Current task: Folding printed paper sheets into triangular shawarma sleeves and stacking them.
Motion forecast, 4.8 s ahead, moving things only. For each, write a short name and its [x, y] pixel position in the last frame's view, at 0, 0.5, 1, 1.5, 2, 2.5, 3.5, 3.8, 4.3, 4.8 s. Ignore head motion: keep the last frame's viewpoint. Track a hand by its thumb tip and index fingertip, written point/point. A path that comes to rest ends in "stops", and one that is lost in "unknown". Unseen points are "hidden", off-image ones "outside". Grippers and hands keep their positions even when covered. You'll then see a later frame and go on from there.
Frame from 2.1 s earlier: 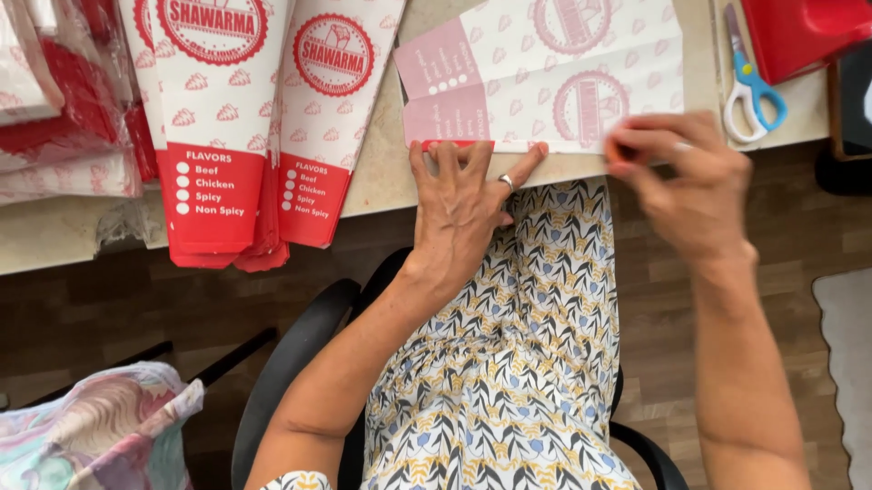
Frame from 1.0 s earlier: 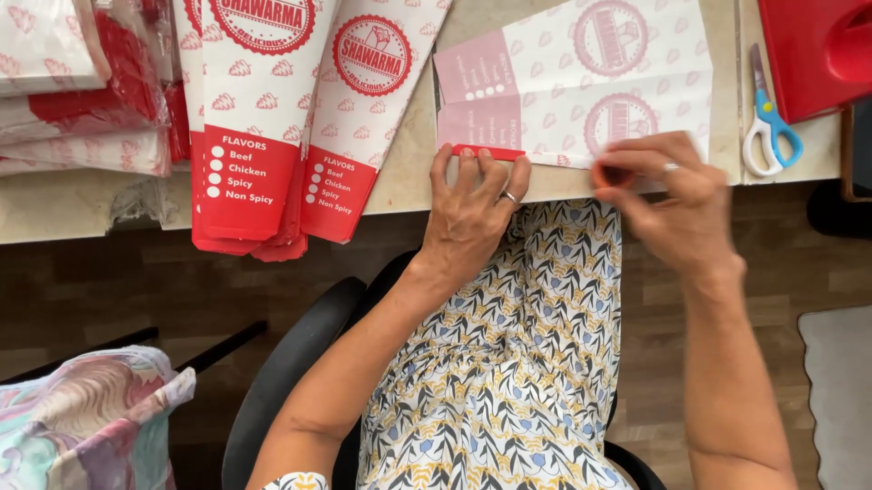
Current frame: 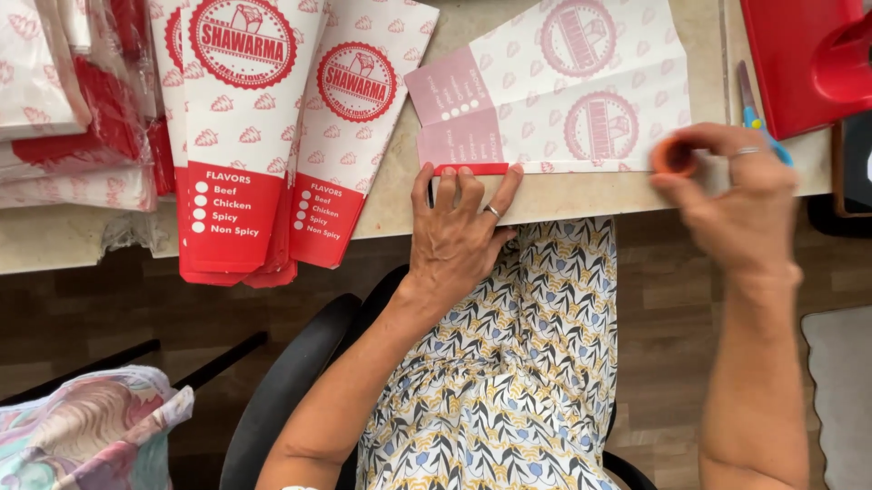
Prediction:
printed shawarma paper sheet: [559, 95] [589, 104] [586, 104] [586, 110] [588, 103] [583, 112] [612, 134] [602, 154] [596, 153] [591, 157]
small round orange cap: [672, 158] [565, 178] [528, 172] [461, 156] hidden hidden [387, 160] stops
left hand: [512, 230]/[516, 167] [536, 235]/[526, 164] [557, 230]/[536, 165] [477, 170]/[471, 158] [487, 175]/[493, 159] [422, 158]/[431, 114] [534, 119]/[542, 125] [537, 175]/[539, 183] [533, 179]/[537, 187] [521, 178]/[522, 185]
right hand: [653, 177]/[679, 135] [546, 198]/[563, 149] [568, 196]/[573, 181] [574, 189]/[579, 185] [575, 190]/[580, 182] [560, 209]/[565, 192] [564, 212]/[567, 196] [560, 214]/[565, 195] [602, 193]/[607, 191] [609, 195]/[608, 193]

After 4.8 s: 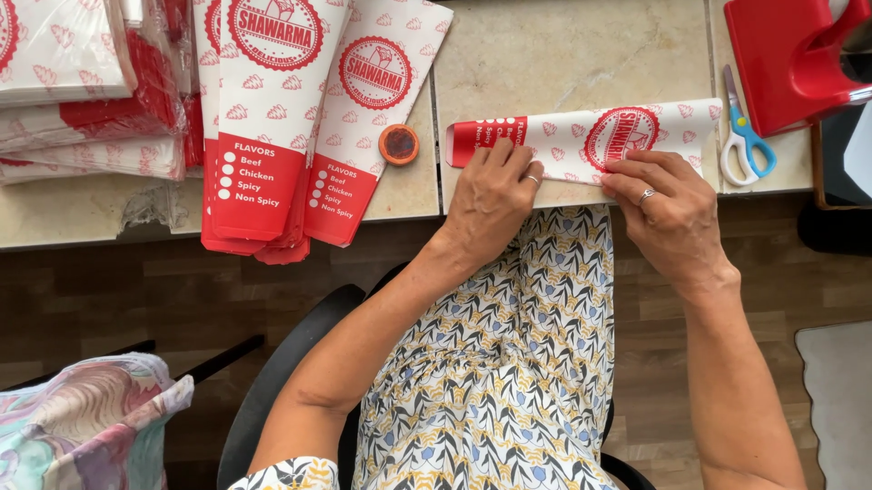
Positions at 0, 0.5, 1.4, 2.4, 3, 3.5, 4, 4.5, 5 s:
printed shawarma paper sheet: [589, 143] [586, 143] [585, 145] [591, 140] [596, 137] [592, 121] stops
left hand: [524, 164]/[524, 170] [504, 159]/[511, 167] [505, 156]/[509, 166] [489, 149]/[499, 155] [505, 141]/[523, 142] [513, 128]/[526, 130] [530, 140]/[530, 142] [540, 155]/[546, 139] [586, 221]/[587, 149]
right hand: [605, 179]/[604, 176] [610, 182]/[611, 181] [611, 181]/[614, 180] [638, 183]/[644, 185] [661, 185]/[665, 188] [655, 171]/[660, 176] [660, 175]/[637, 175] [664, 183]/[635, 175] [669, 170]/[630, 160]

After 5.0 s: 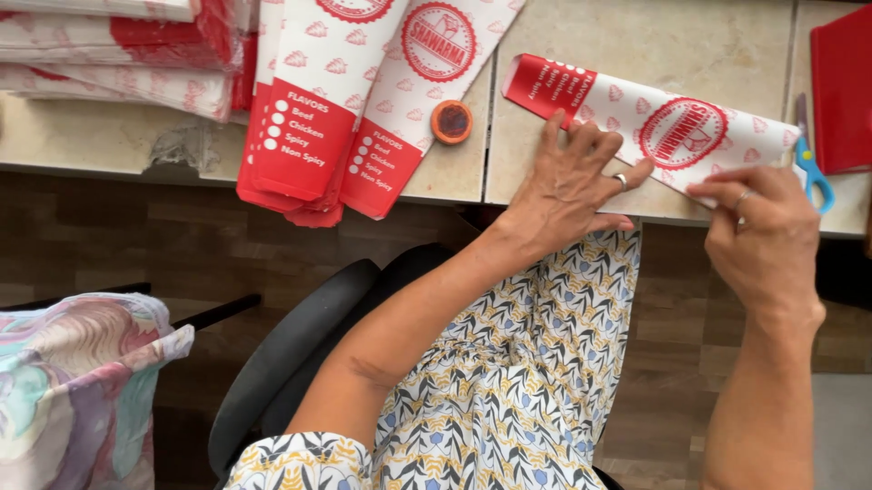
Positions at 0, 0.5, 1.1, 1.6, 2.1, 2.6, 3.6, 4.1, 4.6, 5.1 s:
printed shawarma paper sheet: [654, 129] [651, 127] [685, 106] [644, 105] [697, 101] [652, 101] [702, 118] [664, 142] [649, 193] [599, 200]
small round orange cap: [451, 121] [484, 106] [559, 73] [730, 107] hidden hidden [552, 72] [775, 115] [780, 99] [786, 100]
left hand: [629, 233]/[648, 159] [636, 224]/[642, 146] [631, 221]/[647, 158] [631, 229]/[649, 156] [635, 219]/[640, 172] [633, 226]/[652, 154] [634, 223]/[643, 167] [611, 227]/[646, 172] [578, 207]/[625, 203] [521, 186]/[550, 154]
right hand: [730, 194]/[691, 178] [479, 117]/[475, 104] [546, 77]/[542, 57] [708, 106]/[715, 95] [529, 75]/[518, 65] [703, 108]/[707, 96] [544, 88]/[540, 74] [765, 114]/[768, 98] [771, 104]/[781, 77] [782, 107]/[783, 83]

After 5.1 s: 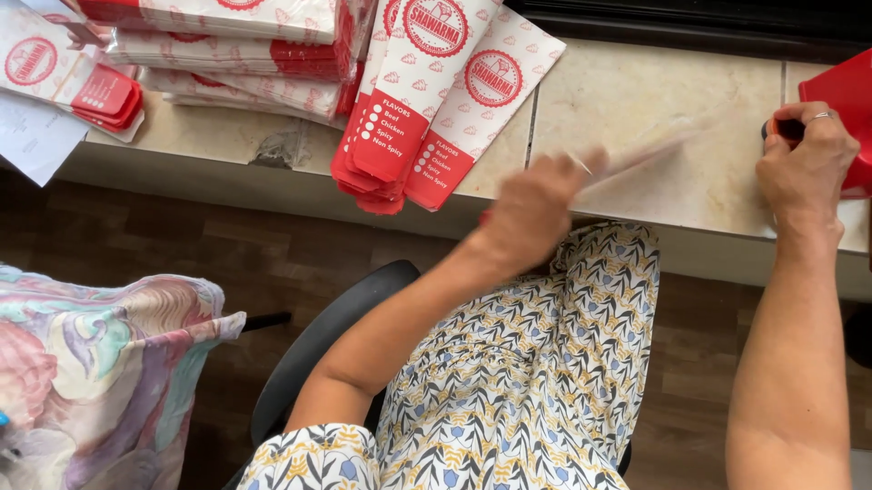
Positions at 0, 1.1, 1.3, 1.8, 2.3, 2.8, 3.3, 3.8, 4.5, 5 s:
printed shawarma paper sheet: [627, 163] [409, 64] [388, 73] [388, 73] [388, 73] [388, 73] hidden hidden hidden hidden
small round orange cap: [782, 132] [673, 152] stops
folded shawarma sleeve: [477, 109] [481, 110] [484, 109] [511, 113] [528, 108] [469, 82] [397, 85] [396, 86] [406, 82] [410, 87]
stack of folded shawarma sleeves: [409, 88] [409, 88] [409, 88] [409, 88] [409, 88] [409, 88] [397, 106] [396, 101] [404, 98] [410, 99]
left hand: [559, 185]/[583, 158] [433, 140]/[377, 75] [442, 155]/[394, 75] [462, 174]/[468, 164] [448, 170]/[463, 149] [417, 133]/[413, 106] [422, 149]/[360, 109] [411, 156]/[360, 114] [413, 179]/[362, 104] [415, 190]/[367, 118]
right hand: [780, 140]/[778, 120] [555, 65]/[562, 43] [535, 63]/[551, 35] [565, 69]/[580, 37] [609, 28]/[607, 38] [512, 72]/[549, 29] [436, 60]/[456, 48] [421, 59]/[448, 68] [422, 66]/[428, 65] [431, 87]/[444, 81]

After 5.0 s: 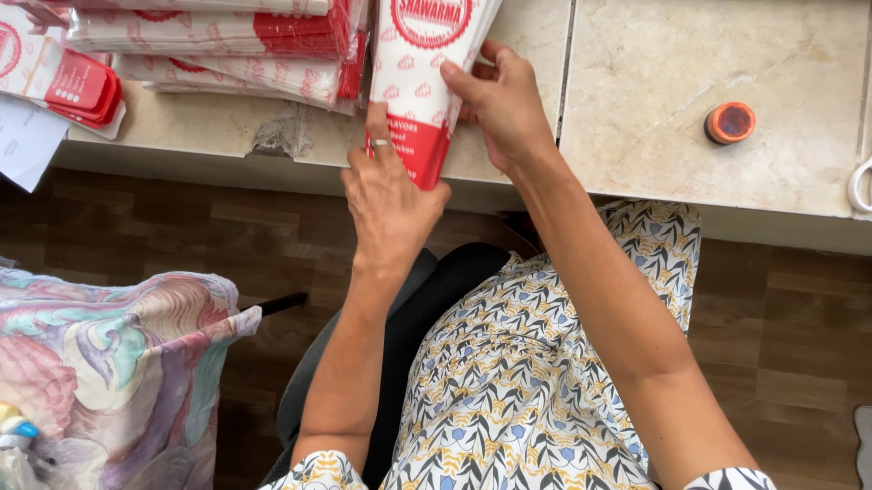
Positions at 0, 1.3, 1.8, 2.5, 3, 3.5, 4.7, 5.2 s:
folded shawarma sleeve: [420, 61] [421, 69] [476, 59] [573, 102] [584, 99] [715, 143] [696, 142] [688, 177]
left hand: [431, 183]/[372, 105] [462, 197]/[355, 111] [487, 219]/[411, 140] [544, 171]/[521, 157] [528, 191]/[533, 138] [620, 249]/[632, 123] [616, 197]/[636, 117] [609, 226]/[653, 120]
right hand: [447, 63]/[461, 52] [417, 71]/[481, 24] [510, 104]/[529, 52] [561, 178]/[593, 121] [635, 160]/[642, 137] [667, 168]/[704, 142] outside [788, 170]/[817, 148]

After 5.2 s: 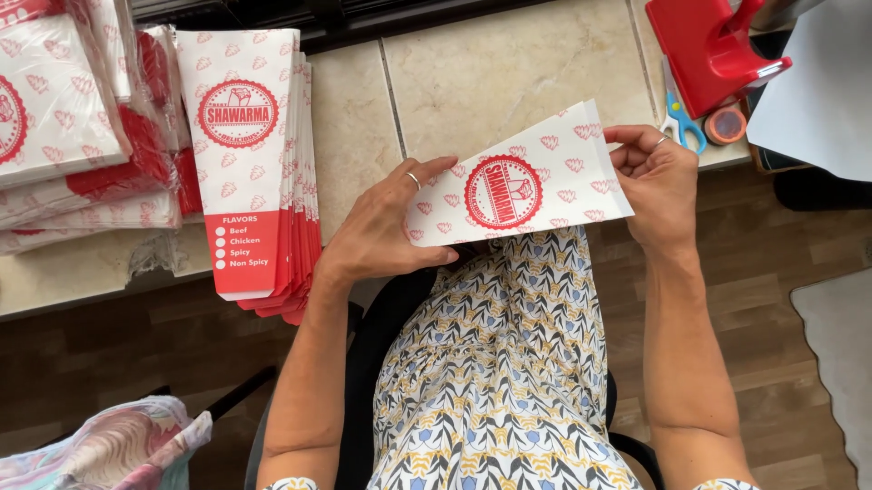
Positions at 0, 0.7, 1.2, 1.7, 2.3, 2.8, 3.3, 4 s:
printed shawarma paper sheet: hidden hidden hidden hidden [539, 99] [559, 118] [530, 155] [500, 149]
folded shawarma sleeve: [507, 191] [250, 152] [479, 191] [471, 194] [204, 167] [219, 172] stops
folded shawarma sleeve: [589, 120] [515, 135] [483, 132] stops
left hand: [450, 258]/[454, 157] [261, 249]/[150, 155] [427, 263]/[414, 160] [414, 266]/[395, 169] [237, 248]/[122, 188] [296, 187]/[173, 144] [450, 213]/[442, 170] [444, 166]/[432, 165]
right hand: [584, 159]/[600, 134] [631, 124]/[631, 123] [551, 160]/[568, 135] [573, 144]/[589, 133] [636, 117]/[650, 100] [666, 128]/[680, 116] [639, 146]/[648, 131] [568, 125]/[575, 126]

